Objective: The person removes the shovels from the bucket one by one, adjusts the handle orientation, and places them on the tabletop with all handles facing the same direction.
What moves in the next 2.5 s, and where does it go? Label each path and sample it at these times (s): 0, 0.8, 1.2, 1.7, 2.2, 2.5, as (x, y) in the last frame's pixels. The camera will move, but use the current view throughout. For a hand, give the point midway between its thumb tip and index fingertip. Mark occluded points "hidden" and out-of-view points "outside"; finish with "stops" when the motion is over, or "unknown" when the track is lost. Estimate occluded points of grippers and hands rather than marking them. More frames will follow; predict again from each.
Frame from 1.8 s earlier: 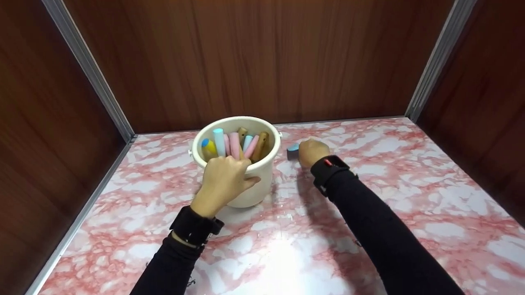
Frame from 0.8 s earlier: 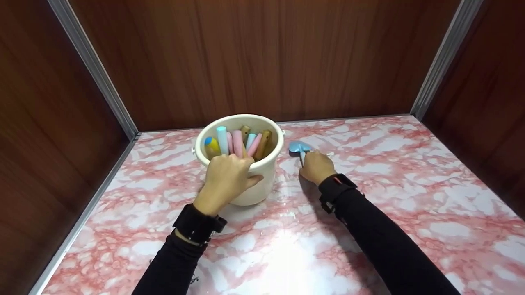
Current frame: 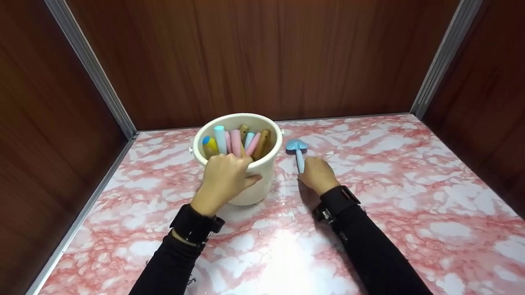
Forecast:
right hand: (308, 171) (303, 169) (304, 167) (304, 169) (316, 157) (322, 139)

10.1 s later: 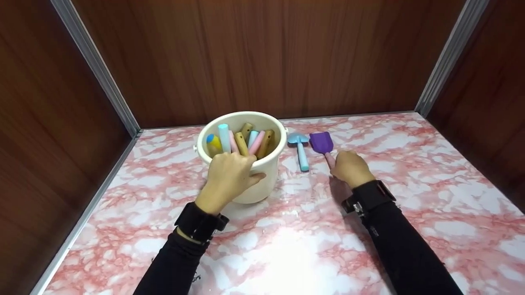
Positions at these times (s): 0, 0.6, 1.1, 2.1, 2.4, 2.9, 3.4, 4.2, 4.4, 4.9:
right hand: (337, 164) (332, 167) (332, 159) (332, 161) (332, 161) (331, 163) (331, 163) (322, 128) (294, 124) (259, 145)

